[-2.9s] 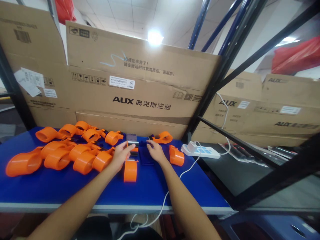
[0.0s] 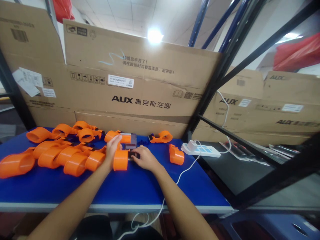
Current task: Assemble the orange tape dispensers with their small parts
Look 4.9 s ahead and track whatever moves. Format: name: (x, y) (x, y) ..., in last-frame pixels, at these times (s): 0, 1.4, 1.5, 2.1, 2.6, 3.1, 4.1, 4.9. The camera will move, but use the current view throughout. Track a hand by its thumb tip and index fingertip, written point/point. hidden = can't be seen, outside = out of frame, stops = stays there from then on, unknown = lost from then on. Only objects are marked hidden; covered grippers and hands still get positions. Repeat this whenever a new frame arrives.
orange tape dispenser: (122, 156) (130, 162) (129, 162) (129, 160) (121, 157) (122, 158) (138, 146) (155, 151)
left hand: (122, 135)/(121, 141) (131, 142)/(130, 139) (131, 142)/(131, 138) (128, 140)/(127, 137) (119, 136)/(120, 138) (121, 137)/(121, 139) (130, 139)/(127, 133) (129, 140)/(128, 137)
right hand: (133, 156)/(131, 155) (138, 141)/(138, 141) (138, 140)/(138, 141) (144, 137)/(144, 139) (142, 145)/(141, 146) (129, 160)/(129, 162) (139, 145)/(138, 141) (154, 140)/(156, 142)

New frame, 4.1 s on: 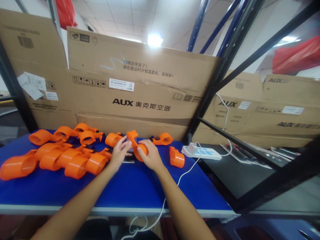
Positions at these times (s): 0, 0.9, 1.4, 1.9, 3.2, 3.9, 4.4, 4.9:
orange tape dispenser: (138, 148) (155, 153) stops
orange tape dispenser: (163, 139) (163, 139) (163, 138) (160, 139) (133, 150) (127, 157) stops
right hand: (139, 147)/(138, 143) (154, 142)/(156, 144) (161, 134)/(168, 131) (162, 135)/(168, 132) (145, 136)/(142, 136) (135, 144)/(134, 148) stops

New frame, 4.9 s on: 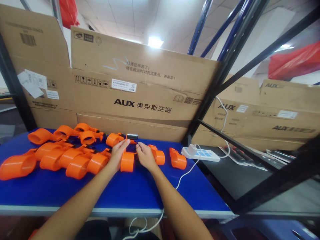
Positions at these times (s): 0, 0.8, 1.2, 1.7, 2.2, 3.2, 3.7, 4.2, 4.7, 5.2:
orange tape dispenser: (128, 158) (131, 159) (130, 159) (125, 158) (126, 160) (129, 164) (129, 165) (128, 161) stops
right hand: (137, 144)/(136, 150) (137, 144)/(137, 150) (137, 144)/(138, 149) (147, 143)/(145, 145) (148, 146)/(148, 149) (135, 149)/(133, 145) (137, 149)/(134, 147) (136, 149)/(134, 140) (136, 151)/(134, 140) (137, 152)/(134, 141)

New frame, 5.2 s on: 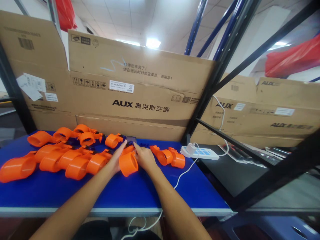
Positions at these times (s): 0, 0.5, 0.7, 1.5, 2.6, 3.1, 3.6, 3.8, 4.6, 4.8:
orange tape dispenser: (129, 161) (128, 165) (128, 167) (122, 169) (126, 169) (127, 168) (127, 167) (124, 162) (126, 165) (127, 170)
right hand: (136, 152)/(133, 141) (134, 149)/(134, 142) (135, 150)/(134, 146) (139, 145)/(137, 151) (146, 139)/(146, 136) (146, 139)/(144, 139) (134, 148)/(131, 143) (138, 147)/(137, 144) (137, 144)/(135, 145) (135, 146)/(133, 145)

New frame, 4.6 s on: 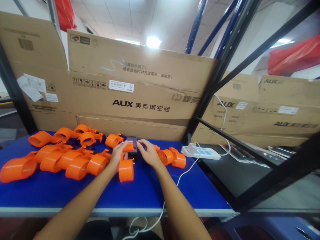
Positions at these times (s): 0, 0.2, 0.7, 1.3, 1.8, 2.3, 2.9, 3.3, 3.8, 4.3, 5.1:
orange tape dispenser: (126, 165) (127, 170) (129, 169) (119, 163) (119, 164) (130, 154) (138, 145) (156, 135) (164, 140) stops
left hand: (129, 142)/(130, 147) (132, 145)/(133, 149) (133, 145)/(133, 149) (118, 138)/(123, 143) (118, 138)/(122, 144) (116, 137)/(123, 139) (123, 138)/(125, 139) (128, 140)/(130, 140) (128, 141)/(133, 144) (136, 148)/(138, 150) (128, 148)/(128, 146)
right hand: (137, 144)/(135, 145) (135, 146)/(133, 145) (136, 145)/(136, 146) (138, 149)/(138, 150) (128, 161)/(129, 162) (140, 144)/(135, 141) (138, 147)/(140, 137) (160, 133)/(161, 130) (168, 135)/(167, 134) (168, 130)/(166, 131) (108, 141)/(113, 132)

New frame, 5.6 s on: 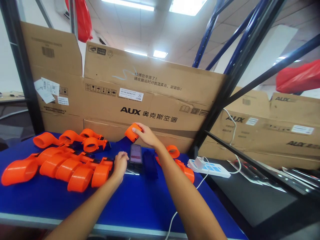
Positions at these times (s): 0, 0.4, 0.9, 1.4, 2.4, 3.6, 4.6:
orange tape dispenser: (133, 133) (139, 153) (140, 163) (138, 170) (137, 172) stops
left hand: (127, 157)/(127, 156) (128, 147)/(134, 147) (136, 153)/(138, 149) (137, 153)/(138, 153) (135, 152)/(136, 148) (136, 152)/(137, 150) (137, 153)/(137, 151)
right hand: (133, 129)/(131, 124) (138, 161)/(132, 143) (149, 144)/(147, 145) (144, 155)/(145, 162) (143, 157)/(144, 164) (147, 154)/(150, 162) (155, 158)/(153, 152)

